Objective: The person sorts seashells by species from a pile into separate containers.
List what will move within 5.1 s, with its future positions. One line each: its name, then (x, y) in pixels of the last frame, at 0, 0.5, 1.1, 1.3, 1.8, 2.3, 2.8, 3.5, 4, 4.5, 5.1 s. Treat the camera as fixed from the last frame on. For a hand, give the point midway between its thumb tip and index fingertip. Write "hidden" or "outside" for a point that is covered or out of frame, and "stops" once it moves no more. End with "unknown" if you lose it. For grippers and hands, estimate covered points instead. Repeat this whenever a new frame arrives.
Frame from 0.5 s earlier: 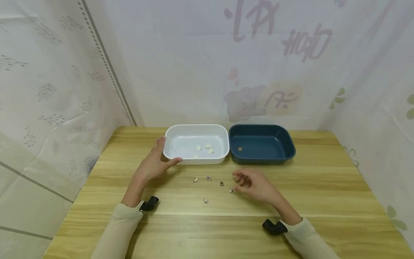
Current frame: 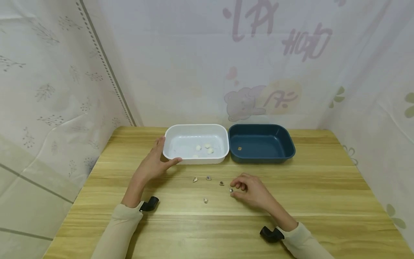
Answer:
small pale spiral seashell: (231, 190) (231, 190) (234, 186) (236, 182) (241, 168) (244, 155) (245, 143) (242, 136) (245, 149) stops
right hand: (226, 192) (226, 193) (229, 189) (231, 185) (237, 170) (239, 156) (240, 144) (238, 137) (238, 136) (236, 138) (233, 148)

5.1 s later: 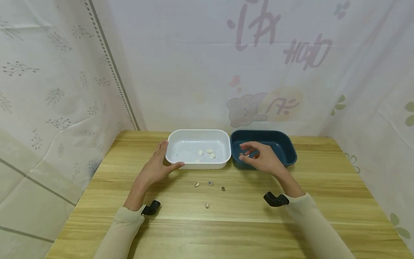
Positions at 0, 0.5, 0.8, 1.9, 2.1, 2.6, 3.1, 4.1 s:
small brown and white spiral seashell: (223, 189) (223, 189) (223, 189) (223, 188) (223, 188) (224, 188) (229, 184) (240, 164)
right hand: (235, 153) (228, 167) (223, 177) (218, 190) (218, 190) (219, 190) (225, 186) (235, 166)

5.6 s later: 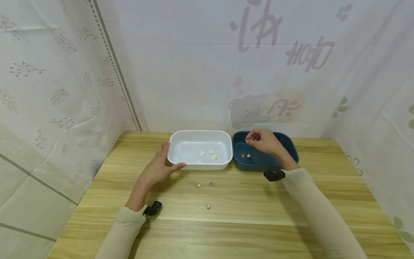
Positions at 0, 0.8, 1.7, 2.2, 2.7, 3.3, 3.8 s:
small brown and white spiral seashell: (246, 140) (241, 152) stops
right hand: (242, 141) (242, 140) (236, 148) (229, 158) (219, 170) (209, 182) (206, 185)

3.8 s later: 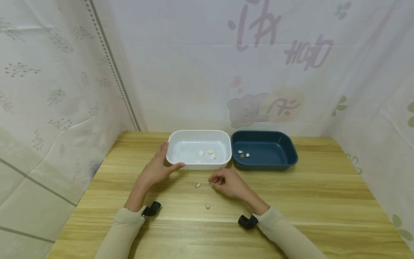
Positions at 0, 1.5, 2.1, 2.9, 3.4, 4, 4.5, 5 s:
small gray spiral seashell: (211, 183) (219, 179) (228, 169) (239, 154) (245, 145) (247, 141) (237, 146) (237, 146)
right hand: (205, 184) (214, 182) (223, 171) (234, 156) (240, 147) (242, 142) (242, 140) (240, 140)

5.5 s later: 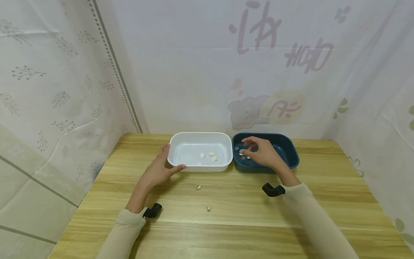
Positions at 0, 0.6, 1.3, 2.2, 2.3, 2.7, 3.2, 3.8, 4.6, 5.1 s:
pointed cream spiral seashell: (199, 187) (199, 187) (199, 187) (199, 187) (199, 187) (199, 187) (199, 187) (205, 188) (220, 179) (229, 170)
right hand: (236, 148) (229, 158) (211, 177) (196, 185) (194, 185) (193, 188) (194, 188) (200, 190) (215, 181) (224, 172)

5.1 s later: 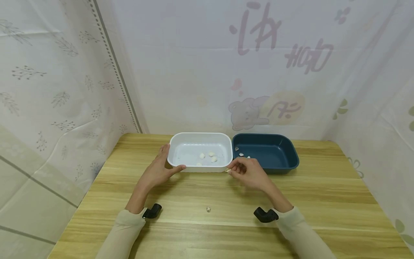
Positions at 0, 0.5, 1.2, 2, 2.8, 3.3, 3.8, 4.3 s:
pointed cream spiral seashell: (229, 170) (240, 159) (250, 148) (248, 152) stops
right hand: (224, 172) (236, 161) (246, 150) (248, 143) (243, 148) (235, 156) (227, 164) (214, 179)

